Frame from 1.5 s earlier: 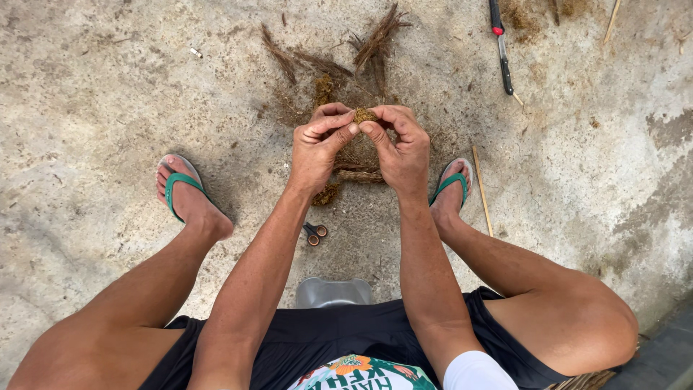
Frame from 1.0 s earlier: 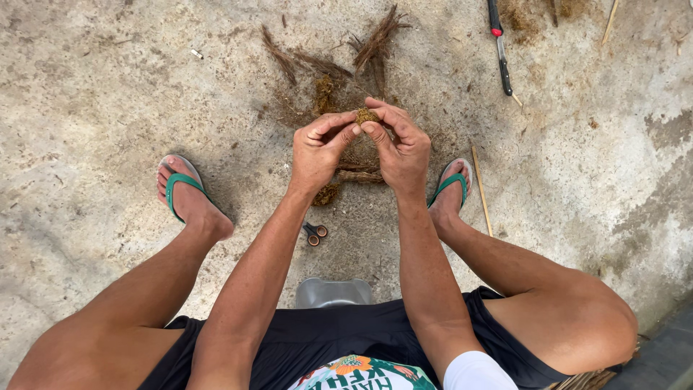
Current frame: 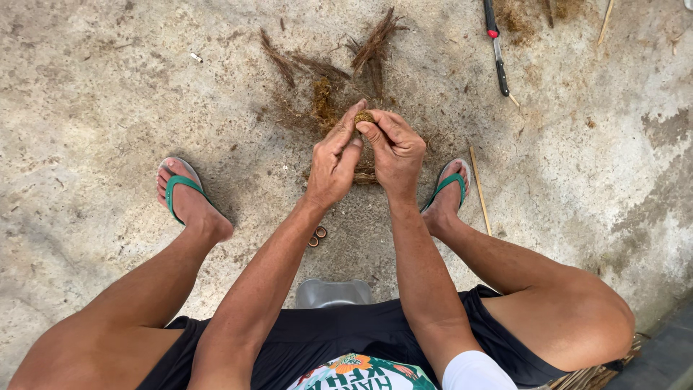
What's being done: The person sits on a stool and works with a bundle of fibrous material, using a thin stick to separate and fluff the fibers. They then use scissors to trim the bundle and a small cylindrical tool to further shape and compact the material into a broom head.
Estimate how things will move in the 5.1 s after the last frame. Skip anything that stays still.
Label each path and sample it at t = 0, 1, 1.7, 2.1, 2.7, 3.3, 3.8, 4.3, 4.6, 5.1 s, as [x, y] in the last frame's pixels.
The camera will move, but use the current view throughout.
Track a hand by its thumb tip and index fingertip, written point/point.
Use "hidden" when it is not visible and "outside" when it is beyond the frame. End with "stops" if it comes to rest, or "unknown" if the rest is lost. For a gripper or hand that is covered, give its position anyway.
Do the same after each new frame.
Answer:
bamboo stick with brown fiber head: [364, 118] [348, 113] [351, 116] [350, 117] [341, 108] [326, 102] [322, 104] [325, 112] [323, 96] [322, 95]
left hand: [358, 135]/[360, 104] [346, 121]/[351, 103] [346, 122]/[360, 110] [351, 128]/[358, 111] [343, 117]/[347, 100] [330, 109]/[329, 92] [328, 112]/[329, 97] [333, 118]/[331, 106] [329, 113]/[326, 100] [329, 109]/[334, 94]
right hand: [362, 127]/[367, 113] [346, 137]/[355, 111] [353, 130]/[356, 118] [352, 130]/[358, 118] [350, 125]/[348, 110] [345, 121]/[338, 103] [335, 121]/[328, 90] [332, 120]/[333, 114] [332, 108]/[332, 108] [335, 103]/[327, 103]

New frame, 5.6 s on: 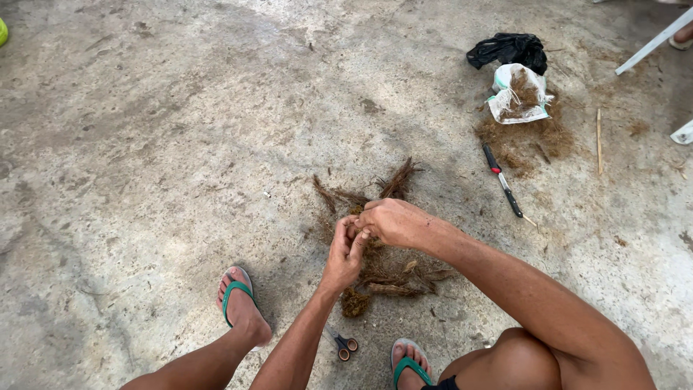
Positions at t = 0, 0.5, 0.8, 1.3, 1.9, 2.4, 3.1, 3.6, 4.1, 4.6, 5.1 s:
bamboo stick with brown fiber head: [355, 229] [353, 228] [350, 228] [352, 229] [350, 241] [353, 244] [353, 240] [349, 242] [351, 235] [357, 232] [359, 239]
left hand: [364, 234]/[363, 224] [362, 232]/[357, 232] [360, 231]/[355, 233] [360, 230]/[355, 225] [357, 231]/[352, 226] [359, 233]/[354, 220] [360, 231]/[357, 218] [354, 230]/[349, 221] [356, 232]/[354, 229] [364, 237]/[363, 228] [362, 240]/[360, 237]

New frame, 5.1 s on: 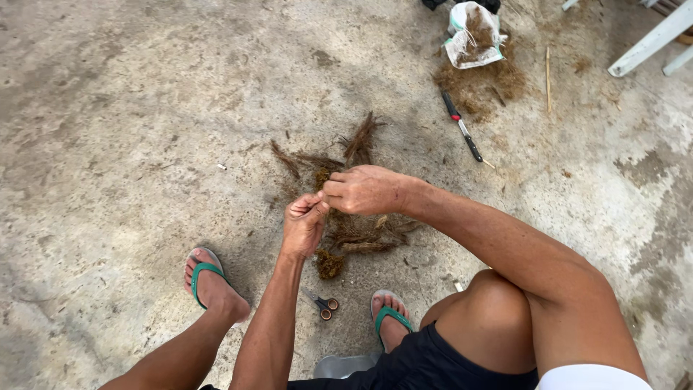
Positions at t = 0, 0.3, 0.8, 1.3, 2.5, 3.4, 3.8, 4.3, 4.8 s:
bamboo stick with brown fiber head: [323, 203] [322, 205] [328, 204] [331, 203] [321, 190] [292, 145] [313, 154] [296, 176] [315, 195]
tube spool of black thread: [458, 286] [458, 286] [458, 286] [458, 286] [458, 286] [460, 295] [453, 225] [339, 177] [356, 145]
left hand: [325, 203]/[323, 199] [324, 205]/[322, 200] [333, 211]/[329, 199] [338, 209]/[335, 197] [319, 193]/[316, 188] [294, 144]/[296, 143] [316, 151]/[314, 146] [296, 177]/[298, 172] [316, 194]/[320, 195]
right hand: [336, 201]/[335, 198] [341, 207]/[337, 201] [335, 199]/[336, 195] [338, 199]/[334, 194] [374, 186]/[365, 155] [456, 299]/[464, 290] [443, 229]/[447, 220] [342, 193]/[331, 175] [358, 160]/[353, 139]

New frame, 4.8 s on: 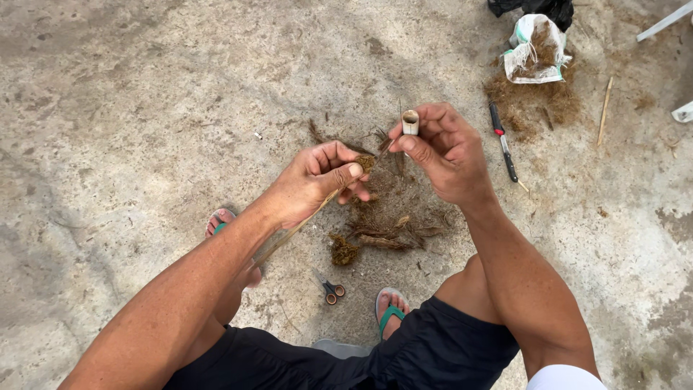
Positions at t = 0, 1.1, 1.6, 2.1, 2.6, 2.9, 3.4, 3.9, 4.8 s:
bamboo stick with brown fiber head: [355, 169] [346, 183] [363, 196] [363, 163] [328, 125] [342, 154] [365, 196] [346, 134] [350, 182]
tube spool of black thread: [410, 126] [450, 160] [453, 152] [416, 155] [376, 207] [380, 220] [418, 155] [380, 197] [412, 221]
left hand: [357, 168]/[360, 170] [358, 193]/[355, 183] [365, 206]/[368, 194] [363, 171]/[363, 169] [330, 132]/[323, 131] [343, 159]/[341, 165] [374, 203]/[373, 197] [347, 142]/[338, 138] [353, 181]/[354, 186]
right hand: [406, 144]/[406, 122] [418, 177]/[437, 171] [416, 160]/[437, 162] [388, 159]/[404, 173] [356, 205]/[378, 206] [367, 200]/[382, 204] [388, 165]/[408, 171] [358, 195]/[379, 200] [383, 183]/[411, 207]

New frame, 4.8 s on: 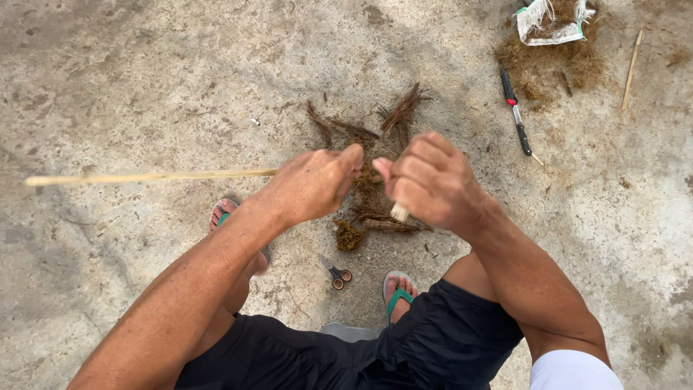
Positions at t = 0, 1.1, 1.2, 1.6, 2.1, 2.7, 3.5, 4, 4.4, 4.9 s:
bamboo stick with brown fiber head: [341, 169] [317, 105] [319, 105] [329, 138] [360, 191] [345, 120] [350, 151] [372, 141] [336, 103] [334, 115]
tube spool of black thread: [402, 209] [371, 191] [365, 200] [353, 220] [416, 162] [402, 144] [375, 204] [413, 137] [391, 162] [365, 211]
left hand: [345, 168]/[346, 172] [319, 110]/[306, 114] [319, 114]/[313, 119] [322, 138]/[329, 144] [368, 199]/[365, 187] [339, 129]/[333, 122] [346, 158]/[349, 161] [363, 151]/[358, 152] [337, 117]/[329, 115] [332, 124]/[325, 128]
right hand: [371, 170]/[401, 193] [344, 185]/[373, 198] [341, 192]/[370, 205] [355, 211]/[358, 206] [387, 162]/[408, 173] [367, 151]/[390, 163] [357, 176]/[380, 189] [384, 139]/[395, 152] [364, 159]/[377, 173] [354, 184]/[370, 195]

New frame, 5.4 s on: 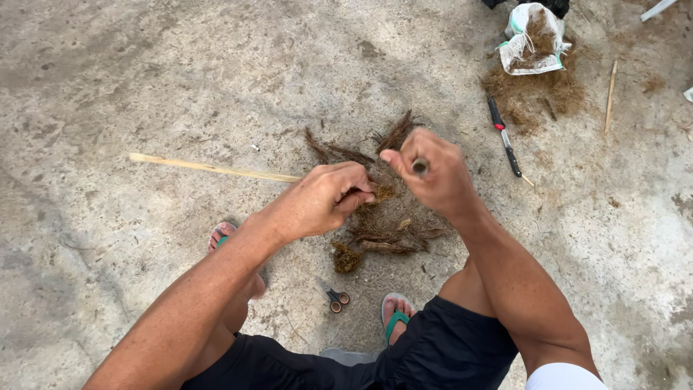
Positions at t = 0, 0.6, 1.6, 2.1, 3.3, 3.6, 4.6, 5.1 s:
bamboo stick with brown fiber head: [370, 192] [337, 131] [368, 202] [353, 143] [359, 144] [350, 137] [374, 162] [350, 137]
tube spool of black thread: [419, 167] [372, 191] [405, 165] [377, 183] [403, 159] [371, 197] [408, 151] [366, 198]
left hand: [364, 198]/[362, 196] [335, 143]/[330, 137] [361, 209]/[357, 202] [348, 152]/[341, 149] [351, 163]/[346, 155] [345, 151]/[337, 144] [362, 174]/[359, 167] [343, 149]/[338, 142]
right hand: [382, 158]/[409, 172] [345, 192]/[369, 202] [381, 186]/[397, 181] [349, 191]/[372, 194] [377, 164]/[393, 177] [349, 193]/[369, 196] [383, 159]/[390, 169] [346, 201]/[367, 202]

